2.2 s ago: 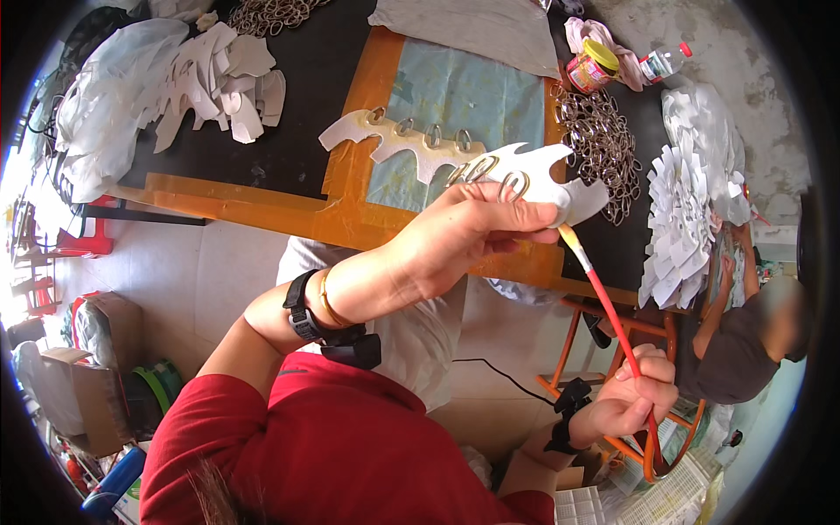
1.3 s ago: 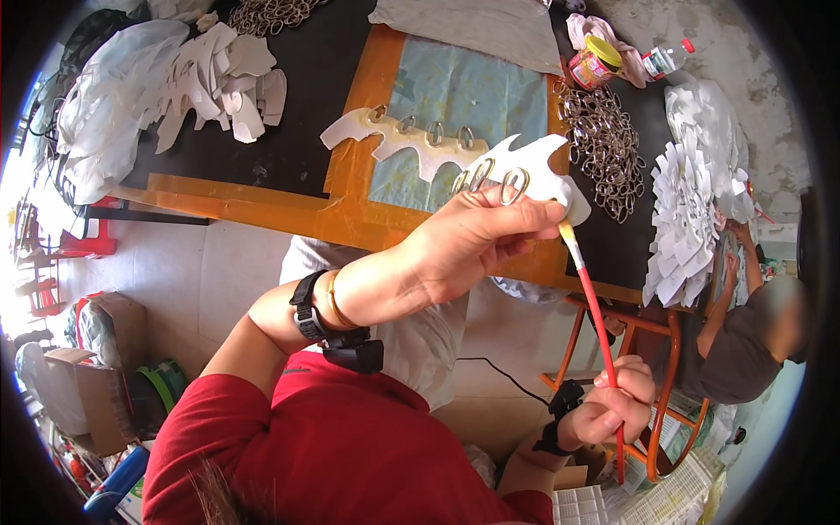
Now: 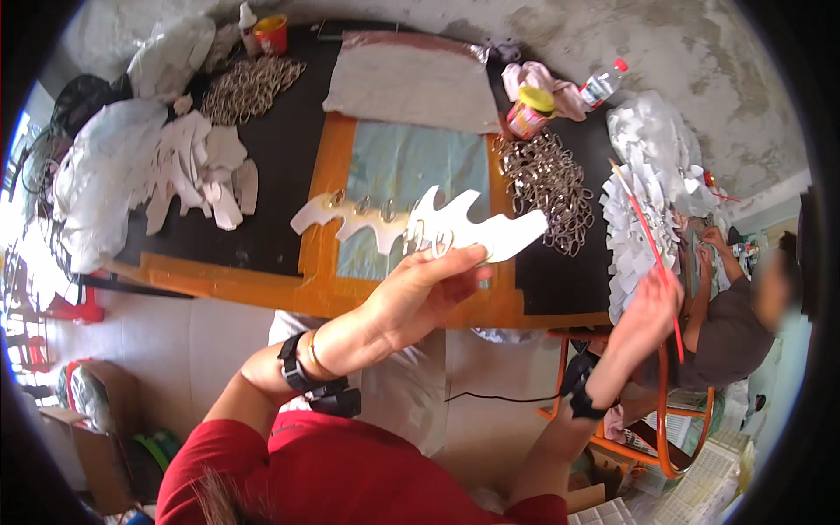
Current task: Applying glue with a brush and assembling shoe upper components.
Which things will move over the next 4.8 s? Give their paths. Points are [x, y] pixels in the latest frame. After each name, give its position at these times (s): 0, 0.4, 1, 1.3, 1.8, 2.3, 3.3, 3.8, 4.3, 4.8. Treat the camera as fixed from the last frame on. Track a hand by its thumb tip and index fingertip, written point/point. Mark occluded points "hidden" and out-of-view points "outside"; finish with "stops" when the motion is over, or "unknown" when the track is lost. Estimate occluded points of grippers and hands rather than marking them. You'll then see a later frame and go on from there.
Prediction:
white shoe upper piece with metal rings: [466, 231] [458, 231] [465, 241] [472, 237] [474, 243] [474, 244] [473, 241] [474, 242] [473, 255] [474, 243]
red-handled glue brush: [652, 247] [621, 148] [593, 144] [596, 179] stops
left hand: [472, 253]/[481, 246] [462, 255]/[470, 249] [472, 266]/[478, 261] [477, 262]/[485, 258] [487, 265]/[482, 269] [488, 273]/[470, 282] [497, 269]/[486, 277] [499, 276]/[498, 279] [496, 281]/[504, 293] [495, 276]/[496, 280]
right hand: [671, 287]/[667, 270] [628, 158]/[618, 150] [594, 149]/[586, 139] [585, 161]/[573, 156] [501, 282]/[499, 274] [497, 280]/[499, 271] [509, 278]/[513, 283] [508, 276]/[505, 276] [510, 283]/[504, 308] [512, 294]/[511, 274]

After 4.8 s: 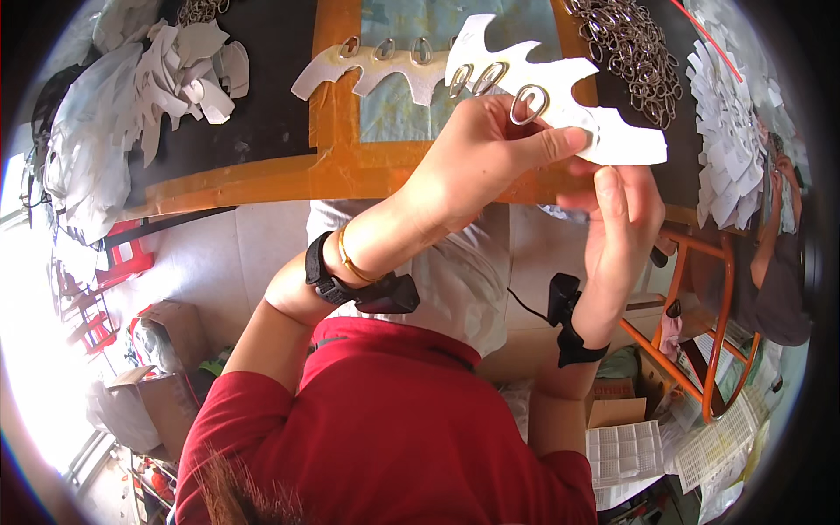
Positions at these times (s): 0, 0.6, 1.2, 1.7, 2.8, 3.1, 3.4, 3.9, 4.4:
white shoe upper piece with metal rings: [545, 89] [552, 99] [553, 102] [572, 136] [559, 189] [544, 212] [550, 209] [562, 194] [527, 193]
left hand: [580, 138]/[579, 143] [587, 145]/[569, 148] [567, 151]/[554, 142] [581, 185]/[581, 158] [509, 231]/[540, 225] [524, 239]/[544, 237] [533, 235]/[546, 232] [521, 217]/[533, 223] [472, 226]/[458, 182]
right hand: [602, 166]/[598, 138] [591, 162]/[586, 146] [607, 157]/[606, 126] [608, 187]/[582, 164] [581, 220]/[574, 229] [560, 246]/[551, 261] [569, 241]/[561, 257] [578, 226]/[572, 237] [502, 229]/[499, 204]

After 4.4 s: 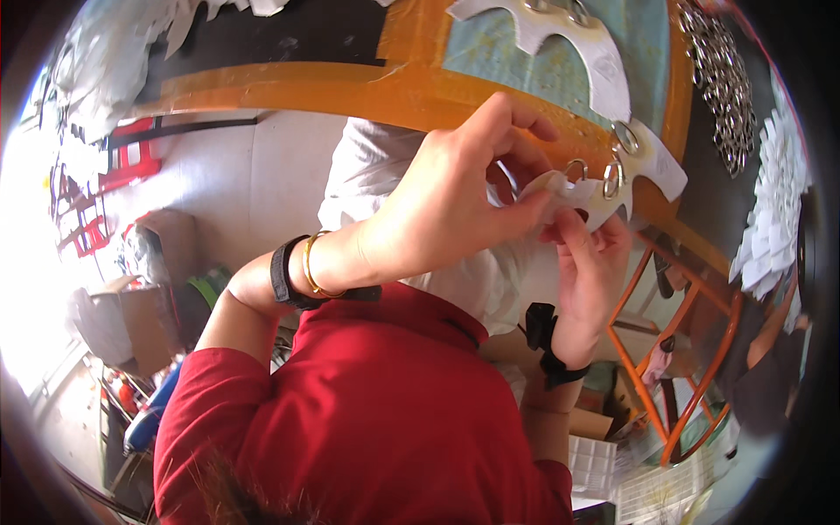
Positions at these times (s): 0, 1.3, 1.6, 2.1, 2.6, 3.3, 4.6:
white shoe upper piece with metal rings: [613, 188] [603, 186] [608, 185] [615, 181] [619, 178] [622, 172] [619, 185]
left hand: [550, 204]/[546, 149] [543, 170]/[536, 154] [558, 169]/[549, 132] [575, 183]/[578, 129] [577, 177]/[579, 118] [584, 199]/[576, 138] [550, 198]/[545, 185]
right hand: [573, 217]/[573, 188] [580, 190]/[577, 163] [601, 189]/[573, 164] [600, 195]/[557, 167] [609, 194]/[563, 166] [607, 191]/[580, 168] [591, 220]/[601, 190]

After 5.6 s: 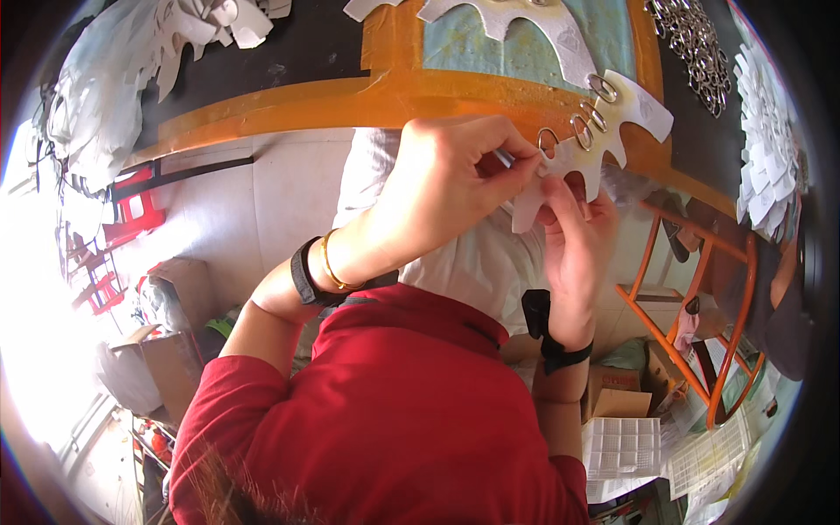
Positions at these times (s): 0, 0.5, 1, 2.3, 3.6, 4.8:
white shoe upper piece with metal rings: [591, 142] [592, 151] [593, 154] [601, 156] [579, 158] [621, 132]
left hand: [525, 169]/[517, 153] [522, 153]/[514, 146] [534, 154]/[513, 114] [548, 192]/[538, 132] [589, 204]/[595, 198] [620, 177]/[615, 186]
right hand: [558, 186]/[555, 166] [550, 173]/[557, 149] [560, 177]/[563, 150] [605, 183]/[589, 156] [597, 202]/[591, 205] [623, 181]/[640, 179]

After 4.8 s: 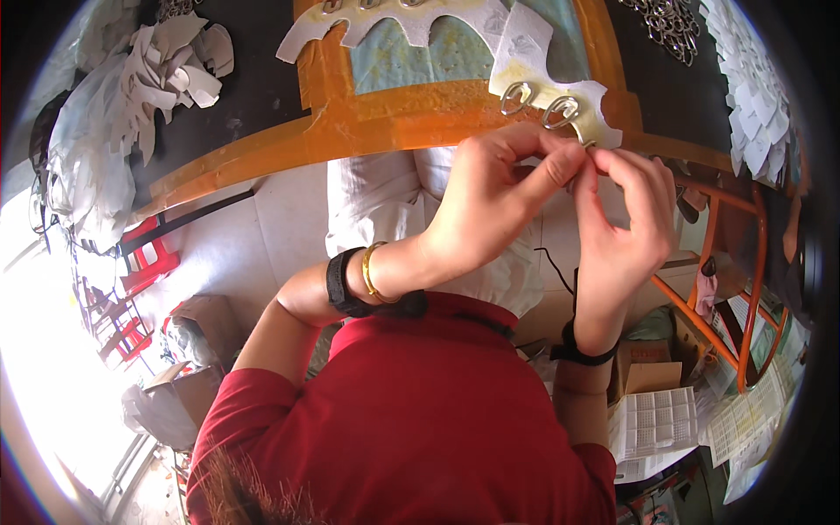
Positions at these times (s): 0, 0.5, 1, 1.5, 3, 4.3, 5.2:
white shoe upper piece with metal rings: [571, 108] [578, 125] [574, 110] [566, 132] [548, 126] [489, 227] [525, 36]
left hand: [577, 158]/[577, 167] [556, 159]/[559, 165] [541, 158]/[547, 146] [548, 162]/[546, 157] [534, 186]/[537, 171] [501, 170]/[496, 153] [536, 83]/[541, 80]
right hand: [585, 161]/[600, 155] [590, 179]/[605, 170] [570, 168]/[580, 157] [575, 177]/[585, 170] [564, 173]/[576, 171] [558, 156]/[560, 151] [572, 103]/[589, 93]

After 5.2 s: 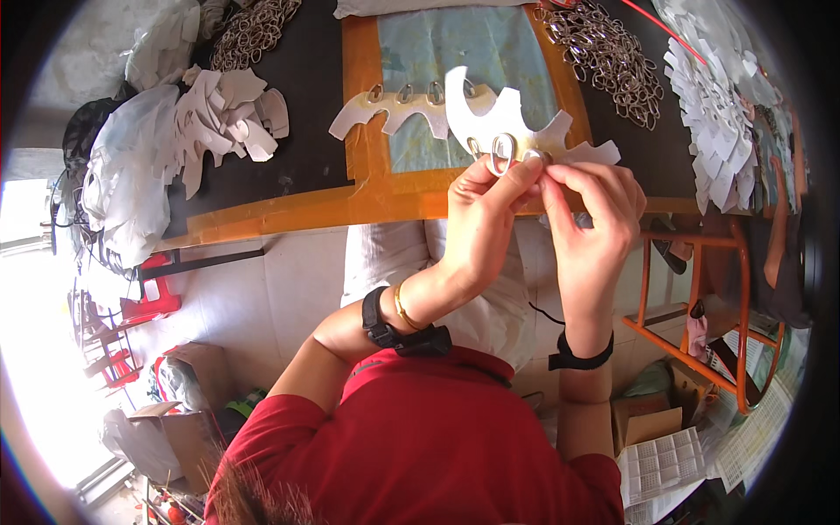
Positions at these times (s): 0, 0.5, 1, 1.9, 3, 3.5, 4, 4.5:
white shoe upper piece with metal rings: [518, 134] [507, 130] [498, 124] [513, 127] [500, 118] [507, 112] [514, 110] [517, 115]
left hand: [525, 168]/[528, 166] [527, 174]/[522, 179] [520, 163]/[512, 167] [536, 172]/[521, 174] [527, 171]/[509, 167] [529, 164]/[517, 162] stops
right hand: [550, 180]/[561, 172] [546, 177]/[559, 172] [539, 176]/[550, 168] [568, 163]/[576, 165] [550, 167]/[547, 175] [544, 164]/[542, 165] [552, 164]/[547, 173] [549, 169]/[551, 174]

